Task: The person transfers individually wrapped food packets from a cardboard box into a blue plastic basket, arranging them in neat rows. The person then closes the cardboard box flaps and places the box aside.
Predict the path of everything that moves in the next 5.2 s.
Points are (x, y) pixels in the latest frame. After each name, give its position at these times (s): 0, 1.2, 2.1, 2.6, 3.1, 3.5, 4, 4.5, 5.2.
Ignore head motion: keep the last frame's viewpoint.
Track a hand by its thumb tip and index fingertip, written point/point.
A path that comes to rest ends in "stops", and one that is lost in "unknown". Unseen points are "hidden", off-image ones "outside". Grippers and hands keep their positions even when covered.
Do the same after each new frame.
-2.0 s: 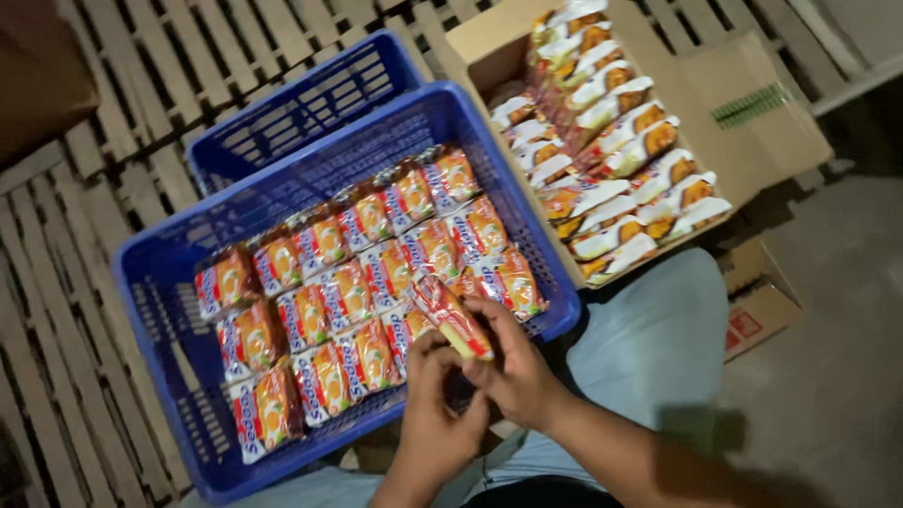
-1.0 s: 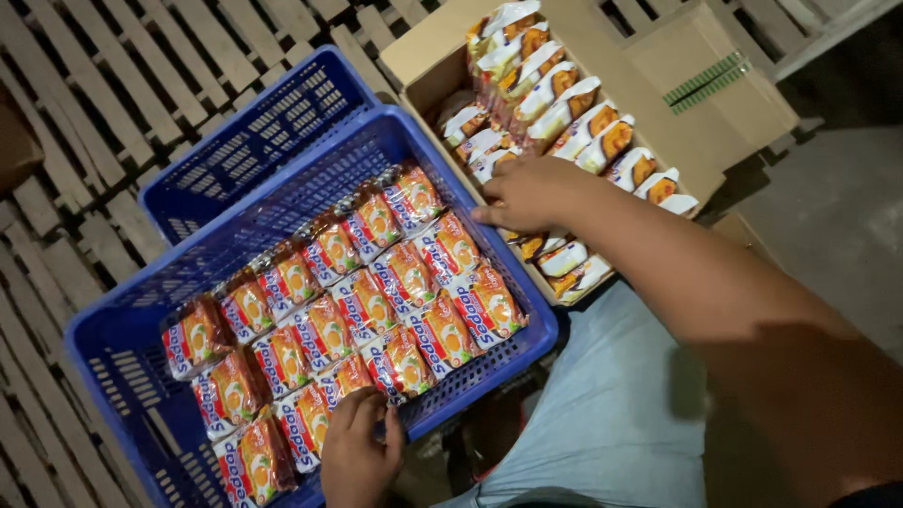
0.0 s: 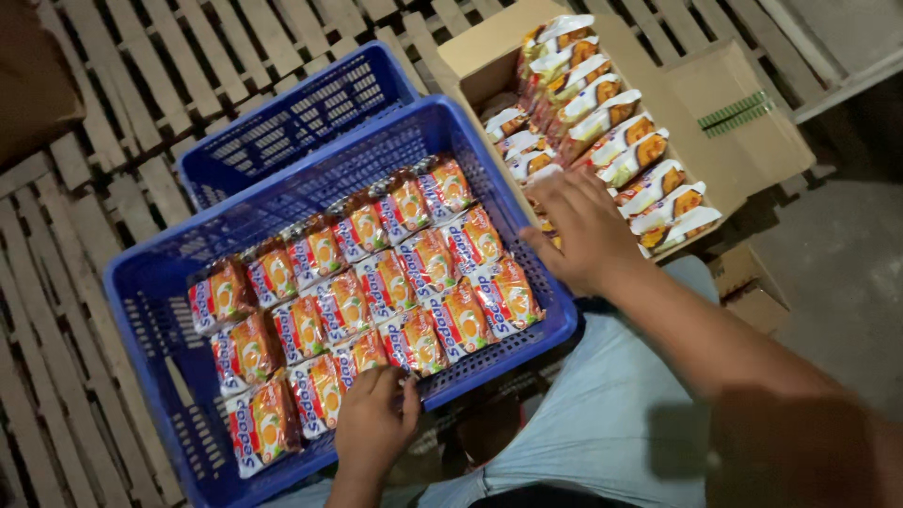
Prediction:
orange Sedaap noodle packet: (261, 423) (257, 430) (247, 417) (270, 385) (392, 332) (521, 216) (524, 171) (542, 198) (545, 185)
left hand: (413, 389)/(406, 384) (245, 427)/(259, 384) (227, 450)/(224, 423) (268, 419)/(253, 395) (444, 373)/(401, 353) (467, 391)/(461, 349) (402, 391)/(396, 379) (400, 392)/(395, 388) (402, 389)/(394, 392)
right hand: (524, 238)/(530, 204) (458, 330)/(471, 318) (501, 327)/(509, 310) (481, 341)/(474, 321) (410, 424)/(407, 336) (552, 231)/(533, 212) (507, 186)/(530, 182) (492, 186)/(518, 179) (487, 189)/(504, 152)

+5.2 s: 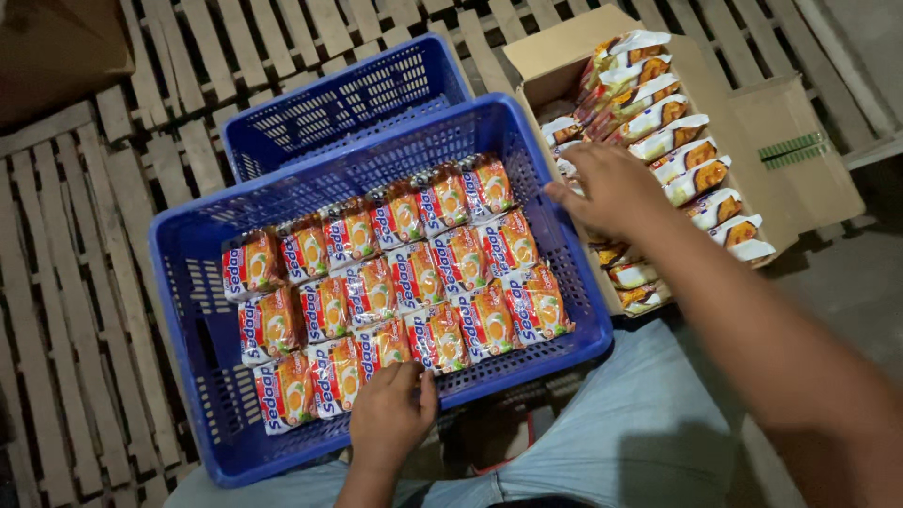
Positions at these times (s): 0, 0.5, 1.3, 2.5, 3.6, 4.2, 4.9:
orange Sedaap noodle packet: (251, 265) (251, 265) (251, 265) (301, 303) (525, 295) (586, 144) (568, 171)
left hand: (430, 382)/(421, 383) (403, 368)/(409, 368) (250, 301)/(257, 295) (275, 347)/(252, 313) (435, 344)/(424, 315) (437, 379)/(427, 367) (426, 392)/(424, 371)
right hand: (545, 195)/(563, 160) (518, 338)/(527, 315) (555, 347)/(566, 339) (507, 351)/(514, 334) (543, 328)/(536, 280) (621, 171)/(582, 143) (577, 191)/(549, 166)

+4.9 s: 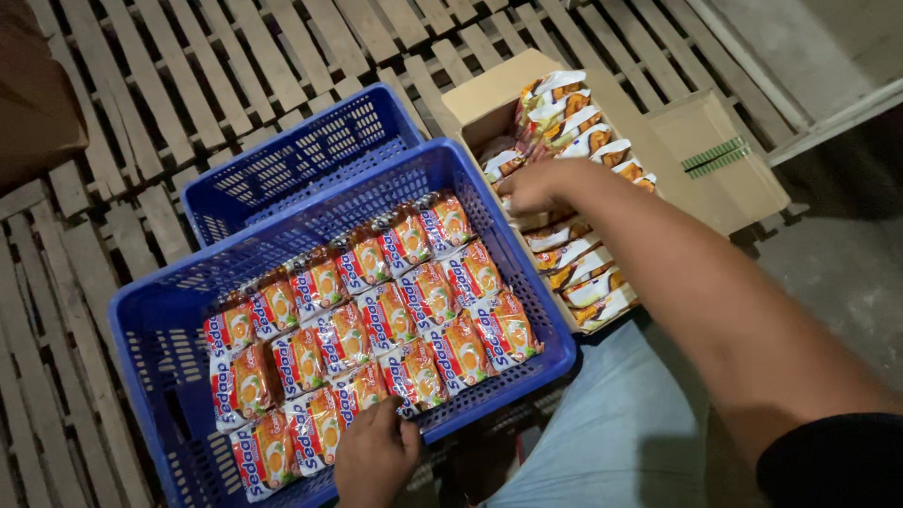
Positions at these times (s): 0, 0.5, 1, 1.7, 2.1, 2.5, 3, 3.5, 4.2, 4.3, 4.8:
orange Sedaap noodle packet: (514, 202) (523, 195) (532, 188) stops
orange Sedaap noodle packet: (243, 384) (243, 384) (243, 384) (243, 384) (245, 371) (240, 368) (269, 376) (344, 400) (581, 260) (617, 205) (502, 175)
left hand: (406, 432)/(401, 410) (409, 425)/(402, 411) (417, 419)/(408, 416) (242, 409)/(225, 396) (274, 389)/(215, 373) (251, 386)/(242, 391) (246, 398)/(258, 381) (297, 395)/(316, 385) (421, 397)/(412, 405) (430, 411)/(415, 413) (426, 407)/(415, 409)
right hand: (522, 220)/(497, 199) (493, 232)/(501, 188) (488, 377)/(515, 380) (504, 364)/(518, 365) (511, 357)/(525, 357) (511, 358)/(520, 356) (500, 362)/(510, 359) (464, 392)/(445, 348) (616, 278)/(614, 246) (634, 211)/(637, 178) (485, 215)/(498, 184)

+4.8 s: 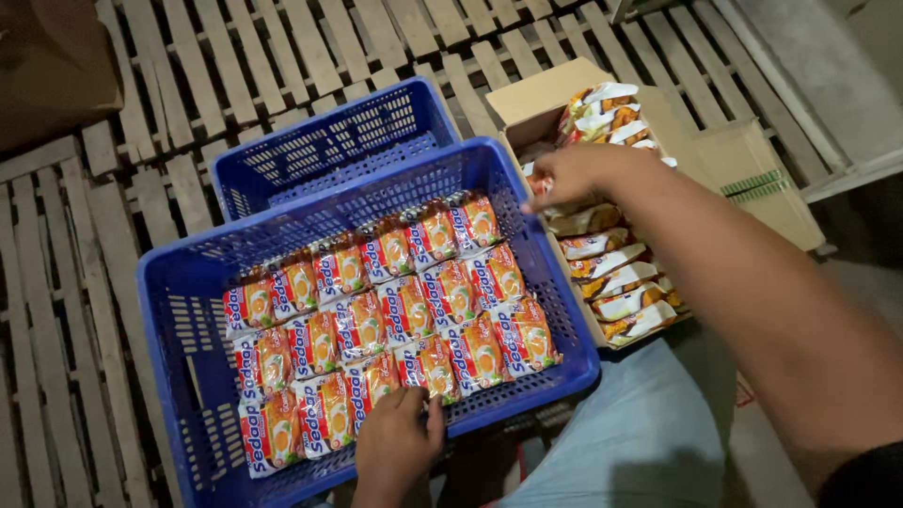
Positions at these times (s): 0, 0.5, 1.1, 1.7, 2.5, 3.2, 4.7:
orange Sedaap noodle packet: (542, 183) (556, 205) (550, 209) (554, 196) (560, 179) stops
orange Sedaap noodle packet: (476, 223) (476, 223) (476, 223) (476, 223) (476, 223) (476, 220) (412, 315)
left hand: (440, 408)/(428, 408) (439, 407)/(428, 409) (439, 406)/(426, 412) (440, 405)/(427, 410) (434, 341)/(437, 338) (457, 243)/(453, 207) (405, 351)/(360, 347)
right hand: (524, 221)/(538, 191) (496, 195)/(532, 190) (487, 189)/(530, 196) (508, 198)/(523, 152) (511, 357)/(532, 375) (510, 351)/(529, 364) (520, 367)/(528, 376)

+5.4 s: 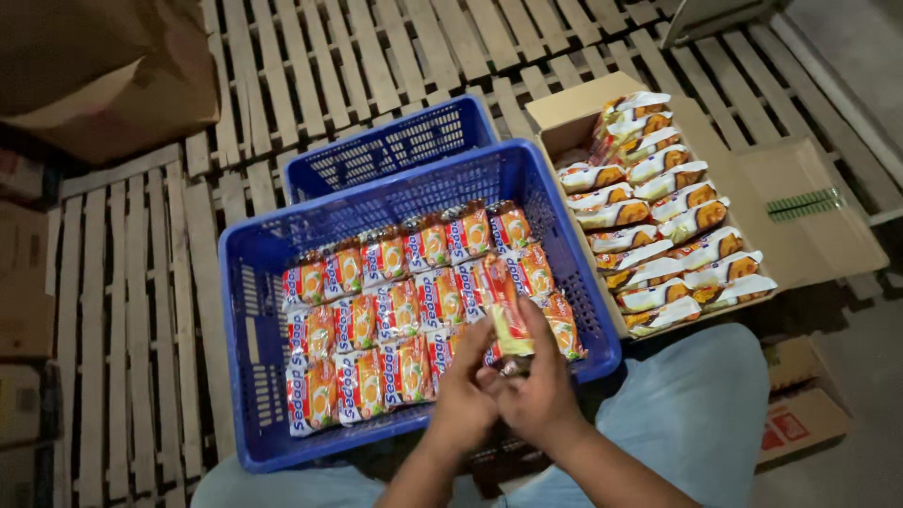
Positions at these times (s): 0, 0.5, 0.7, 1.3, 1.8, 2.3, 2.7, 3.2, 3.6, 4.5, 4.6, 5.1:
orange Sedaap noodle packet: (504, 310) (626, 196) (614, 147) (554, 165) (564, 161) (574, 157) stops
orange Sedaap noodle packet: (528, 271) (528, 271) (528, 271) (528, 271) (528, 271) (528, 271) (528, 271) (528, 271) (532, 266) (458, 282) (451, 288) (477, 329)
left hand: (520, 379)/(498, 327) (486, 389)/(480, 365) (477, 391)/(468, 372) (477, 382)/(466, 373) (475, 380)/(466, 376) (478, 379)/(465, 382) (479, 379)/(475, 376) (503, 275)/(505, 269) (526, 288)/(515, 238) (453, 298)/(445, 297) (435, 313)/(429, 314) (495, 379)/(460, 355)
right hand: (485, 382)/(525, 311) (638, 224)/(643, 200) (626, 168)/(621, 140) (523, 184)/(549, 160) (514, 173)/(554, 175) (532, 187)/(553, 178) (526, 358)/(552, 375) (534, 356)/(551, 368) (539, 350)/(552, 361) (541, 366)/(558, 369) (543, 367)/(558, 369) (512, 383)/(514, 338)

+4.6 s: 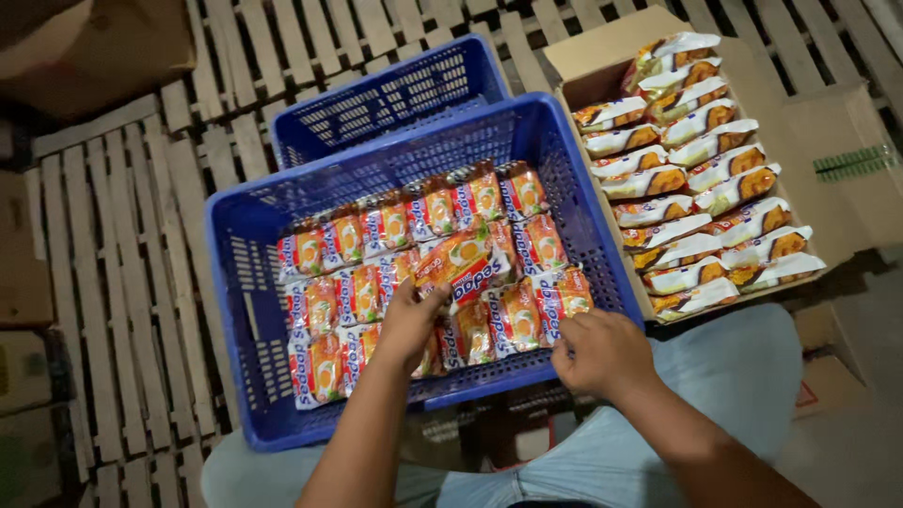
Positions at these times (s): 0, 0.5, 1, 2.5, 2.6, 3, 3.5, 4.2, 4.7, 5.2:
orange Sedaap noodle packet: (461, 267) (491, 322) (669, 290) (592, 57) (591, 65) (594, 67) (583, 70) stops
left hand: (445, 297)/(437, 295) (511, 371)/(473, 343) (544, 387)/(534, 352) (518, 371)/(501, 368) stops
right hand: (560, 352)/(576, 354) (532, 381)/(534, 330) (697, 321)/(672, 272) (560, 155)/(590, 92) (567, 137)/(582, 103) (617, 118)/(596, 104) (601, 116)/(580, 84) (543, 135)/(574, 74) (635, 111)/(665, 67) (619, 103)/(648, 45)

